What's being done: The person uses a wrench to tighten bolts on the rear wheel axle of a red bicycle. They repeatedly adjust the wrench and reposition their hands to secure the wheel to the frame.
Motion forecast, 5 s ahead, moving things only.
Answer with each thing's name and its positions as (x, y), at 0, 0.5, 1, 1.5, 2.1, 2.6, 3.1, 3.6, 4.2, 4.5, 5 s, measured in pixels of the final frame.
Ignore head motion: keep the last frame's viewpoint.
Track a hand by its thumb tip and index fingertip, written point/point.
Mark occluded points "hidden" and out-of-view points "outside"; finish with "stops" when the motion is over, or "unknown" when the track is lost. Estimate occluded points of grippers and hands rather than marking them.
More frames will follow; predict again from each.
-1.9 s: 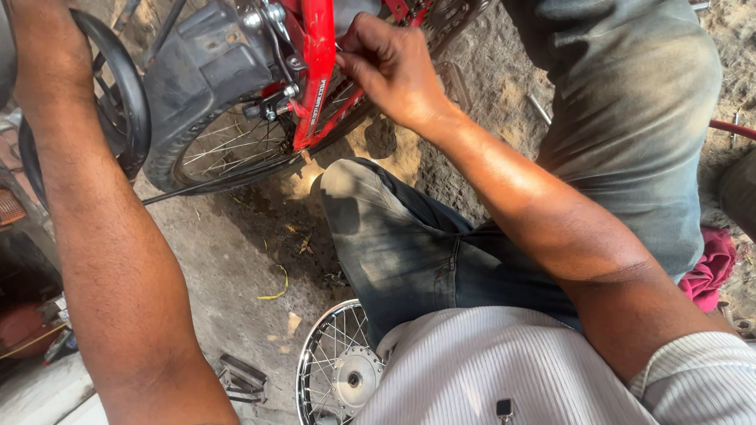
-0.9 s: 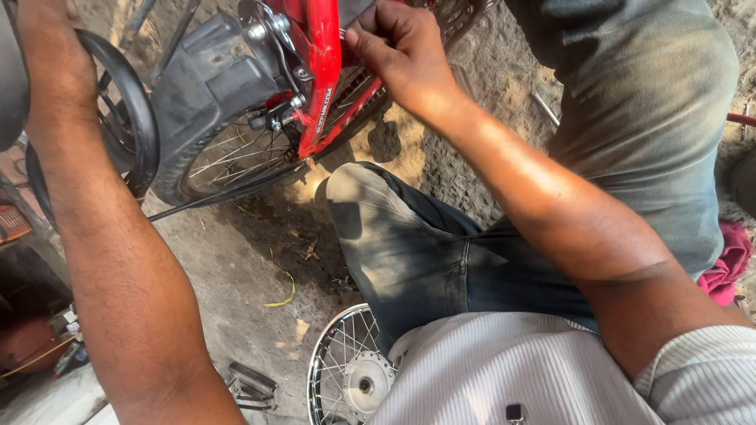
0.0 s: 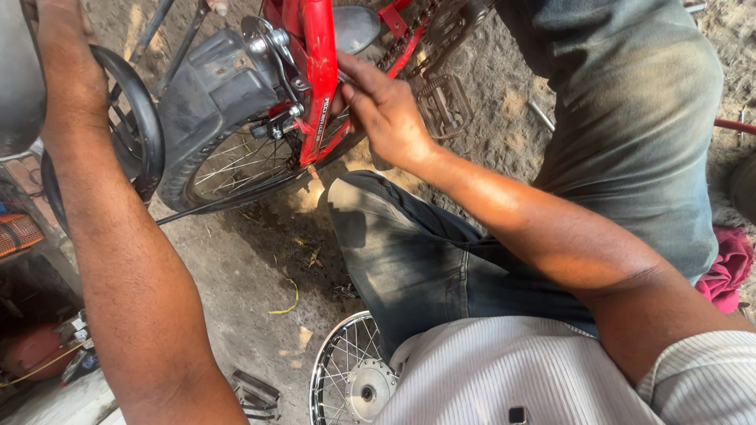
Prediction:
small metal wrench: (345, 77) (354, 56) (361, 47) (327, 78) (330, 43) (340, 25) (325, 81) (325, 78) (324, 85) (330, 69) (332, 28)
red bicycle: (300, 73) (299, 80) (288, 84) (277, 64) (282, 73) (292, 73) (281, 73) (288, 73) (286, 71) (290, 72) (295, 66)
left hand: (73, 10)/(87, 39) (80, 7)/(95, 38) (81, 2)/(94, 34) outside/(78, 19) outside/(74, 15) outside/(78, 34) outside/(49, 6) outside/(69, 23) outside/(70, 28) outside/(71, 29) outside/(75, 27)
right hand: (348, 89)/(329, 47) (371, 62)/(341, 37) (361, 60)/(364, 59) (326, 92)/(314, 65) (333, 50)/(341, 56) (349, 12)/(359, 28) (329, 81)/(333, 82) (324, 81)/(329, 81) (321, 93)/(334, 88) (334, 83)/(347, 80) (337, 28)/(359, 39)

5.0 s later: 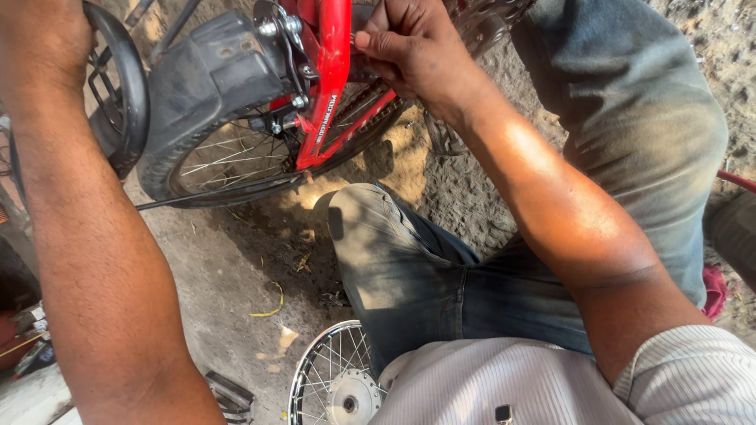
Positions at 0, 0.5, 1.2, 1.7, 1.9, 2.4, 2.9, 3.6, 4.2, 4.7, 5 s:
small metal wrench: (354, 39) (349, 72) (354, 66) (356, 67) (351, 79) (357, 56) (361, 52) (354, 87) (364, 51) (359, 59) (355, 63)
left hand: outside/(96, 9) outside/(98, 8) outside/(93, 0) outside/(100, 5) outside/(101, 8) outside/(106, 23) outside/(94, 22) outside/(97, 13) (98, 7)/(100, 11) outside/(97, 14) outside/(97, 16)
right hand: (359, 39)/(379, 52) (350, 79)/(357, 79) (353, 69)/(346, 61) (354, 73)/(344, 58) (346, 87)/(336, 66) (361, 58)/(357, 62) (375, 52)/(374, 67) (345, 102)/(334, 82) (369, 58)/(370, 63) (373, 46)/(371, 57) (362, 65)/(364, 64)

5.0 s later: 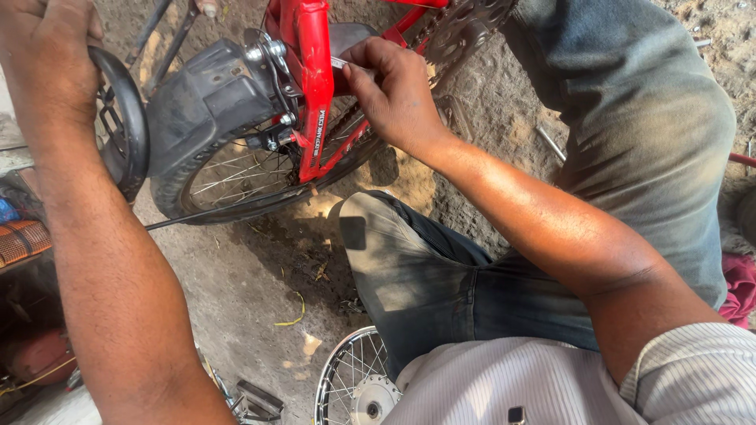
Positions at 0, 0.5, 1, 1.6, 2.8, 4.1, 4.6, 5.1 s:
small metal wrench: (343, 65) (348, 85) (351, 76) (346, 88) (348, 49) (333, 79) hidden hidden
red bicycle: (297, 87) (299, 86) (304, 85) (297, 81) (295, 83) (301, 80) (304, 98) (294, 112)
left hand: outside/(98, 39) outside/(102, 33) (87, 7)/(104, 42) outside/(88, 20) (79, 7)/(101, 34) (76, 31)/(93, 38) (91, 36)/(107, 48) unknown
right hand: (349, 66)/(351, 65) (341, 88)/(335, 81) (349, 88)/(335, 71) (351, 106)/(315, 63) (362, 34)/(360, 42) (334, 83)/(338, 90) (365, 33)/(361, 43) (370, 49)/(361, 58)

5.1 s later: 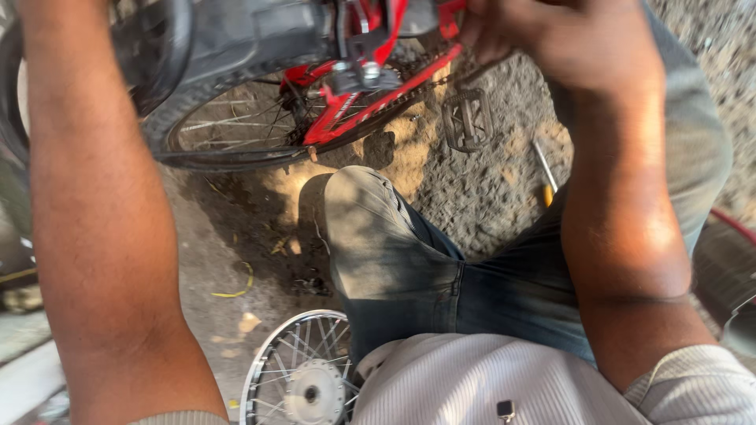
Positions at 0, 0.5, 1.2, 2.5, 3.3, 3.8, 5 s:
small metal wrench: hidden hidden (464, 116) (499, 124) (500, 127) (497, 131) (486, 137)
red bicycle: (338, 61) (339, 74) outside (342, 53) (326, 82) (318, 96) (326, 91)
right hand: (489, 5)/(476, 12) (469, 106)/(468, 129) (458, 126)/(463, 115) (486, 134)/(497, 132) (487, 134)/(494, 134) (483, 139)/(489, 138) (472, 143)/(482, 144)

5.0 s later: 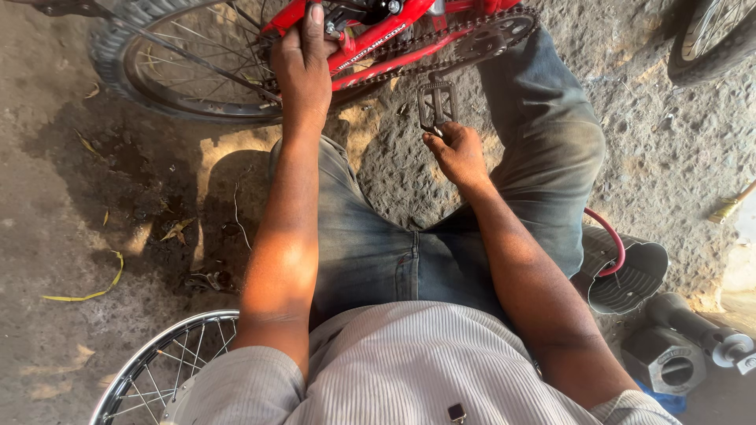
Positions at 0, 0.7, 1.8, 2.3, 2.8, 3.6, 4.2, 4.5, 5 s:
small metal wrench: (436, 132) (427, 130) (489, 13) outside outside outside (418, 21) (429, 16) outside
red bicycle: (331, 33) (329, 29) outside outside outside outside outside outside (330, 2)
left hand: (313, 13)/(336, 32) (309, 1)/(323, 6) outside/(271, 9) outside outside outside (267, 0)/outside (265, 4)/outside (266, 4)/outside
right hand: (426, 134)/(430, 139) (419, 137)/(426, 138) outside (424, 3)/outside (439, 2)/outside outside/(431, 11) (413, 36)/outside (426, 30)/outside outside/(455, 0)

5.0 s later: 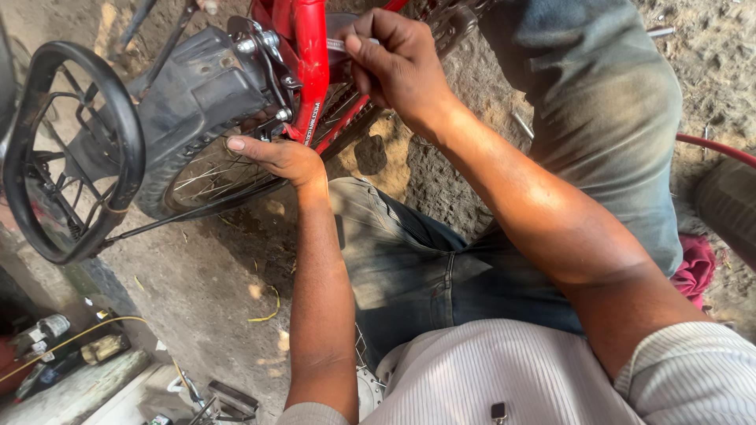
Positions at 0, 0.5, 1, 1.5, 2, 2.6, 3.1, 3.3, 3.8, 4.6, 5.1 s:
small metal wrench: (345, 45) (334, 71) (336, 91) (330, 81) (334, 77) (324, 81) (323, 88) (324, 80) (323, 82) (317, 83) (322, 87)
red bicycle: (291, 83) (287, 83) (290, 87) (277, 77) (280, 70) (281, 81) (284, 90) (283, 88) stops
left hand: (232, 142)/(228, 125) (230, 141)/(245, 115) (232, 147)/(233, 120) (222, 150)/(236, 121) (224, 147)/(225, 124) (226, 158)/(228, 155) (223, 155)/(220, 137) (221, 155)/(223, 133) (223, 153)/(226, 125) (221, 155)/(249, 116) (223, 157)/(233, 123)
right hand: (355, 36)/(354, 49) (340, 75)/(349, 95) (338, 106)/(335, 99) (340, 102)/(329, 84) (343, 91)/(330, 77) (323, 93)/(317, 79) (324, 97)/(312, 79) (329, 92)/(314, 80) (326, 88)/(322, 94) (325, 95)/(318, 80) (327, 97)/(320, 80)

